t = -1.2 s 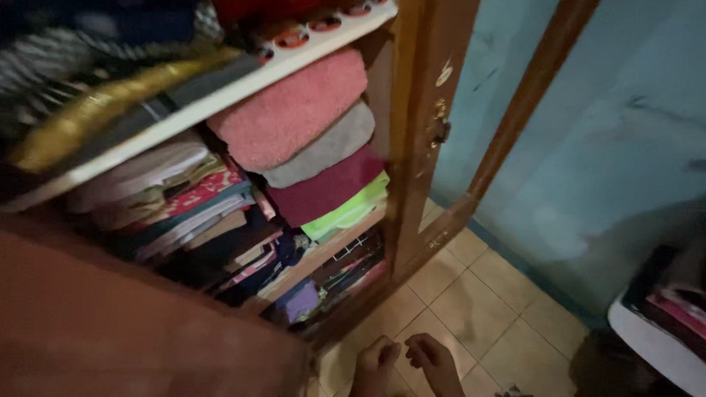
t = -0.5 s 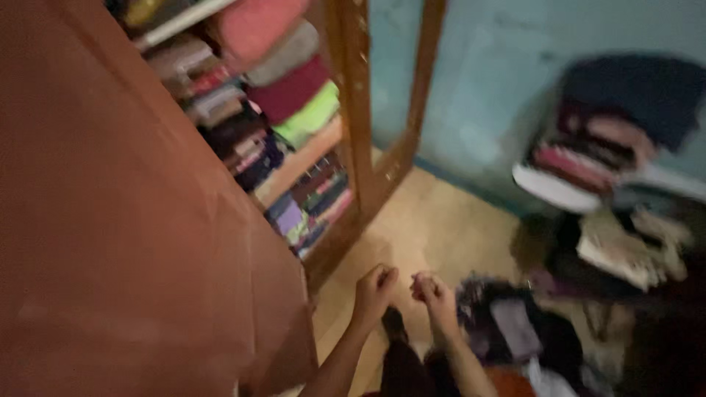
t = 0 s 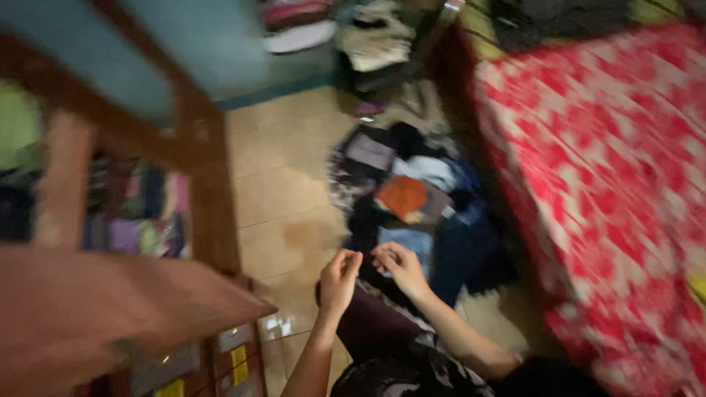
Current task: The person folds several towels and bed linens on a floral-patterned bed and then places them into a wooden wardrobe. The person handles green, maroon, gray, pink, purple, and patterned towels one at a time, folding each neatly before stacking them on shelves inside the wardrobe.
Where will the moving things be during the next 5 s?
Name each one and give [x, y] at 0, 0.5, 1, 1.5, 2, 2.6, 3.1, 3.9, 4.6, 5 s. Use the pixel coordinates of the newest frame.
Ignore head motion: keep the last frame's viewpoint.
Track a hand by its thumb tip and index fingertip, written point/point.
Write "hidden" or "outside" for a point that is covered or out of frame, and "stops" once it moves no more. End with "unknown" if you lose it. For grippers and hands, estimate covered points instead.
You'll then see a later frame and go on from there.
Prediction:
folded yellow cloth with black trim: [698, 289] [698, 289] [698, 289] [698, 289] [690, 285] [620, 291] [455, 311] [248, 217] [96, 190] outside
left hand: [360, 256]/[359, 260] [495, 294]/[491, 299] [628, 332]/[621, 330] [660, 345]/[646, 326] [644, 292]/[635, 293] [609, 286]/[594, 272] [427, 313]/[423, 313] [219, 246]/[213, 247] [64, 194]/[21, 200] outside
right hand: [379, 252]/[375, 253] [498, 287]/[492, 288] [662, 349]/[651, 345] [672, 312]/[663, 311] [681, 301]/[682, 294] [635, 307]/[617, 300] [471, 287]/[458, 282] [260, 190]/[248, 177] [124, 186]/[107, 186] [5, 191]/outside

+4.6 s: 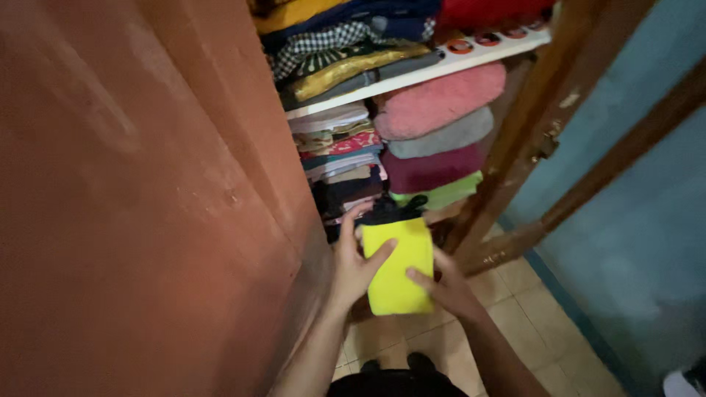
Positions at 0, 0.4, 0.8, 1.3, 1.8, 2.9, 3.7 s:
folded yellow cloth with black trim: [398, 264] [368, 178] [298, 143] [293, 144] [295, 129] [295, 129] hidden
brown wooden wardrobe door: [149, 210] [149, 210] [149, 210] [149, 210] [149, 210] [135, 292] [404, 199]
left hand: [386, 239]/[371, 204] [345, 151]/[327, 120] [344, 172]/[324, 150] [341, 173]/[318, 143] [326, 291]/[319, 285] outside [542, 276]/[533, 273]
right hand: [410, 272]/[407, 248] [378, 179]/[368, 169] [319, 115]/[313, 112] [300, 116]/[301, 102] [380, 232]/[370, 220] [458, 267]/[447, 264] [560, 253]/[550, 259]

